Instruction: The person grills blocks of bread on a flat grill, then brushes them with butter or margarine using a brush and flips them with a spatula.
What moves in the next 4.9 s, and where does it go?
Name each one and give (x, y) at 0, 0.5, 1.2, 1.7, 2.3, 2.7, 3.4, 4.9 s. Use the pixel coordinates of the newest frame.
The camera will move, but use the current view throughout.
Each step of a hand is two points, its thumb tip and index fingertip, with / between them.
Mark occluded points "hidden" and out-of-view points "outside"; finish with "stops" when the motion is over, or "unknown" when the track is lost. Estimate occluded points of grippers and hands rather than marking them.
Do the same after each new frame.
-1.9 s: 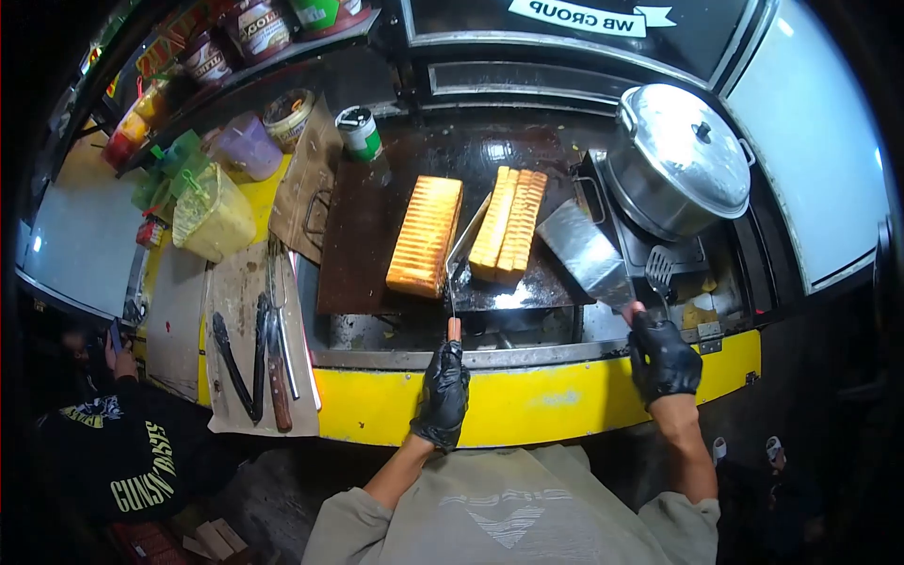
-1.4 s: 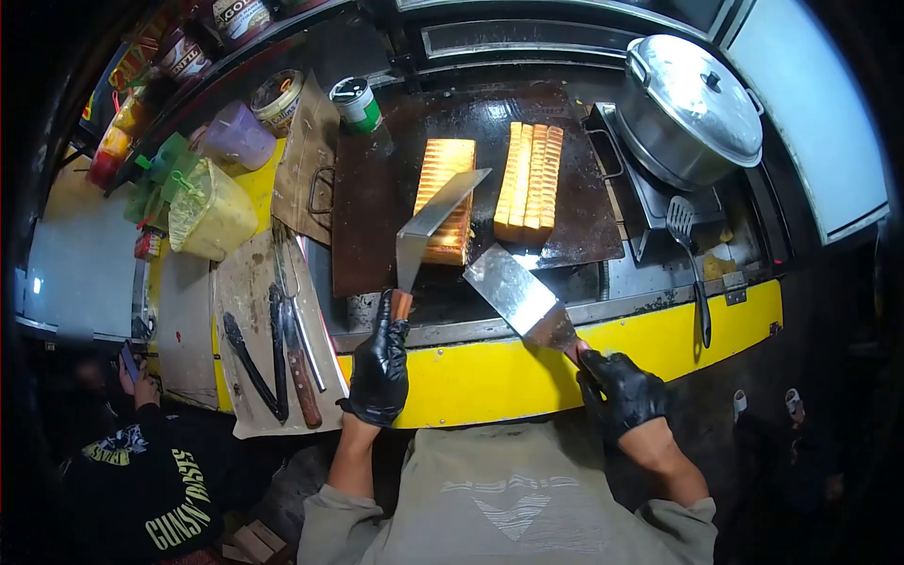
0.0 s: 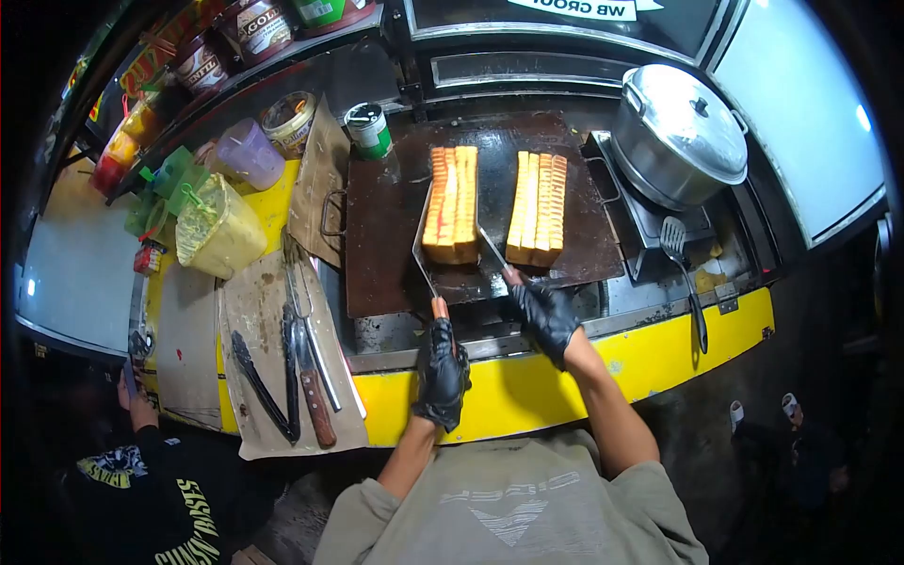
toasted bread block with red filling: (452, 203) (477, 198) (455, 178) (430, 162) (463, 173) (485, 195) (485, 195) (502, 144)
toasted bread block: (537, 208) (537, 208) (499, 201) (454, 203) (439, 216) (435, 208) (435, 208) (448, 150)
metal spatula with orange-brown wooden handle: (422, 251) (435, 239) (399, 209) (413, 324) (389, 275) (394, 266) (387, 253) (411, 200)
wide metal spatula with dark wooden handle: (490, 247) (584, 257) (509, 290) (521, 95) (537, 167) (544, 256) (554, 247) (539, 126)
left hand: (439, 326)/(445, 307) (438, 308)/(438, 285) (383, 261)/(393, 253) (417, 433)/(442, 437) (412, 342)/(437, 346) (402, 335)/(419, 342) (389, 325)/(392, 301) (428, 285)/(444, 282)
right hand: (516, 290)/(507, 283) (608, 297)/(595, 294) (545, 360)/(527, 355) (601, 136)/(587, 115) (604, 191)/(580, 177) (634, 290)/(622, 274) (648, 288)/(636, 259) (579, 134)/(561, 121)

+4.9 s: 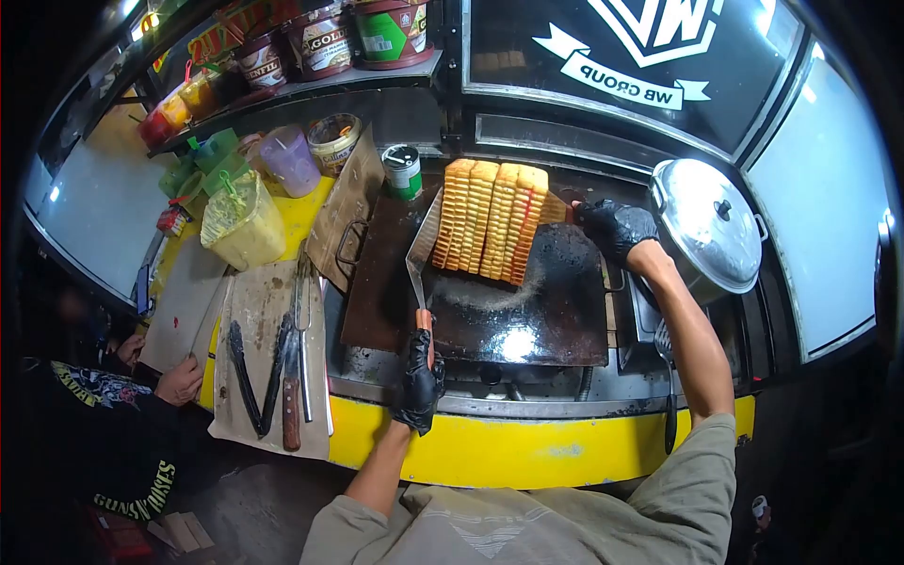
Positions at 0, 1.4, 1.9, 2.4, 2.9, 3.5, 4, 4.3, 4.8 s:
toasted bread block with red filling: (514, 223) (521, 248) (530, 248) (530, 248) (529, 249) (522, 249) (471, 236) (551, 235) (531, 228)
toasted bread block: (465, 216) (471, 245) (475, 243) (475, 243) (472, 239) (465, 235) (416, 231) (493, 226) (474, 223)
metal spatula with orange-brown wooden handle: (421, 254) (439, 307) (407, 282) (413, 279) (437, 307) (432, 295) (397, 294) (470, 285) (450, 277)
wide metal spatula with dark wooden handle: (557, 209) (542, 314) (576, 292) (581, 299) (551, 319) (541, 316) (499, 291) (569, 293) (552, 282)
left hand: (417, 336)/(432, 336) (462, 371)/(452, 345) (415, 356)/(431, 343) (416, 360)/(433, 356) (438, 366)/(443, 373) (430, 353)/(434, 335) (406, 353)/(418, 366) (482, 338)/(491, 341) (460, 338)/(461, 321)
right hand: (592, 225)/(578, 208) (567, 356)/(568, 388) (597, 354)/(587, 381) (603, 352)/(597, 380) (576, 353)/(573, 380) (560, 350)/(552, 378) (520, 331)/(508, 339) (586, 323)/(580, 352) (577, 322)/(576, 349)

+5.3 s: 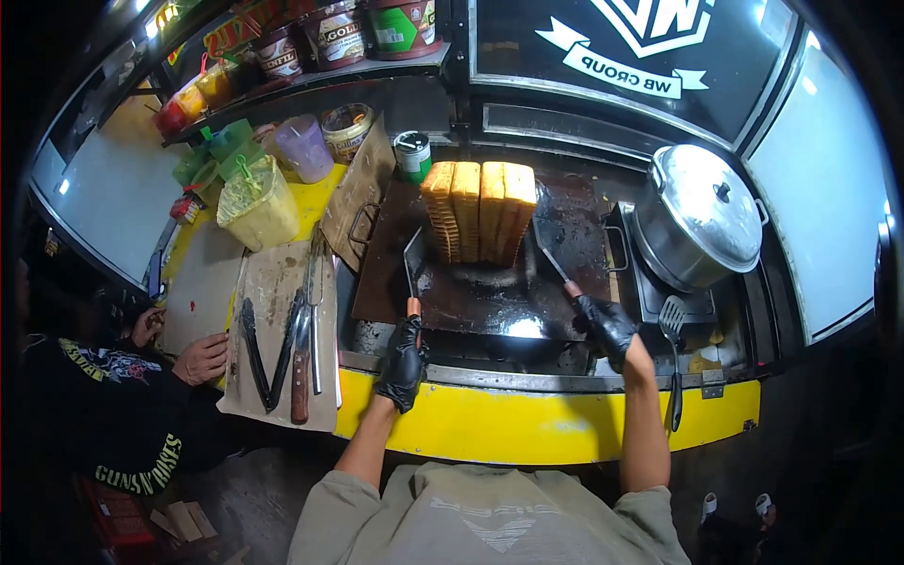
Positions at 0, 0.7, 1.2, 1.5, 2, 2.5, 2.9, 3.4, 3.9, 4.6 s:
toasted bread block with red filling: (506, 210) (505, 224) (502, 228) (502, 231) (512, 234) (510, 245) (504, 235) (503, 223) stops
toasted bread block: (452, 210) (457, 213) (454, 226) (453, 229) (458, 215) (458, 228) (457, 230) (451, 220) (451, 220) (450, 228)
metal spatula with orange-brown wooden handle: (412, 261) (408, 225) (404, 239) (406, 245) (395, 194) (401, 233) (408, 260) stops
wide metal spatula with dark wooden handle: (547, 250) (513, 181) (465, 190) (465, 196) (533, 178) (494, 188) (471, 185) (463, 159) (475, 159) (450, 178)
left hand: (411, 319)/(416, 303) (409, 305)/(409, 281) (404, 311)/(408, 292) (400, 316)/(408, 303) (381, 281)/(387, 261) (396, 314)/(409, 305) (406, 332)/(419, 336) (402, 335)/(407, 316) (403, 331)/(421, 329) (404, 333)/(421, 337)
right hand: (578, 290)/(572, 312) (585, 227)/(576, 209) (534, 243)/(533, 230) (532, 231)/(536, 227) (590, 223)/(590, 220) (540, 246)/(530, 215) (516, 219)/(522, 212) (547, 187)/(542, 175) (544, 202)/(552, 194) (512, 197)/(528, 200)

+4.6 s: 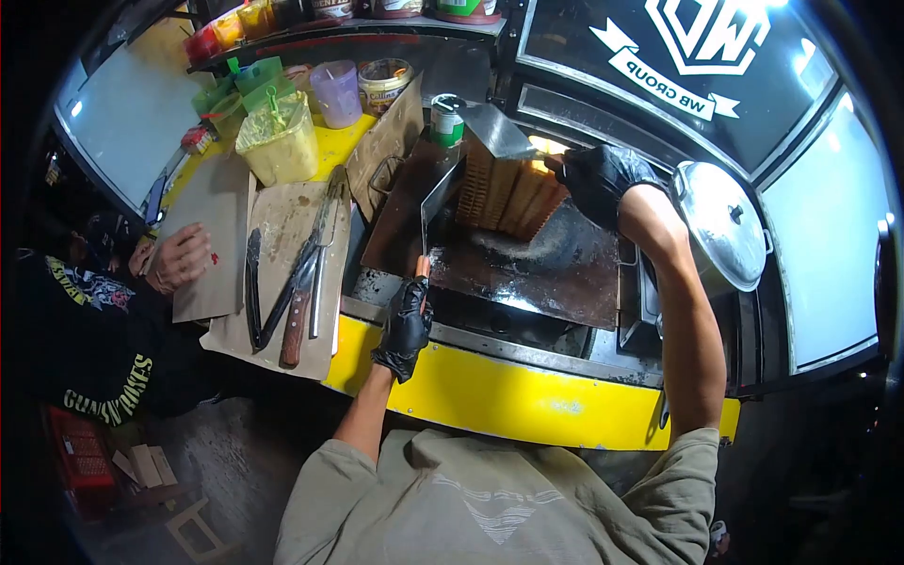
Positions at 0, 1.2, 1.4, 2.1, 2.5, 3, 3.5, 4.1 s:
toasted bread block with red filling: (534, 195) (540, 184) (544, 184) (549, 166) (553, 167) (555, 170) (531, 233) (523, 240)
toasted bread block: (486, 186) (487, 175) (490, 174) (500, 156) (500, 155) (506, 157) (486, 220) (478, 225)
metal spatula with orange-brown wooden handle: (432, 208) (426, 219) (445, 235) (471, 210) (443, 183) (461, 166) (433, 268) (444, 237)
wide metal spatula with dark wooden handle: (501, 136) (586, 232) (556, 247) (562, 215) (596, 210) (591, 197) (543, 294) (538, 283)
left hand: (420, 283)/(435, 291) (415, 287)/(433, 295) (443, 303)/(453, 300) (467, 275)/(471, 269) (436, 241)/(435, 230) (445, 237)/(454, 230) (429, 355)/(441, 343) (430, 304)/(434, 293)
right hand: (560, 165)/(570, 173) (607, 270)/(597, 293) (578, 282)/(571, 315) (586, 254)/(573, 273) (609, 247)/(600, 270) (613, 240)/(603, 273) (555, 360)/(539, 357) (551, 333)/(543, 318)

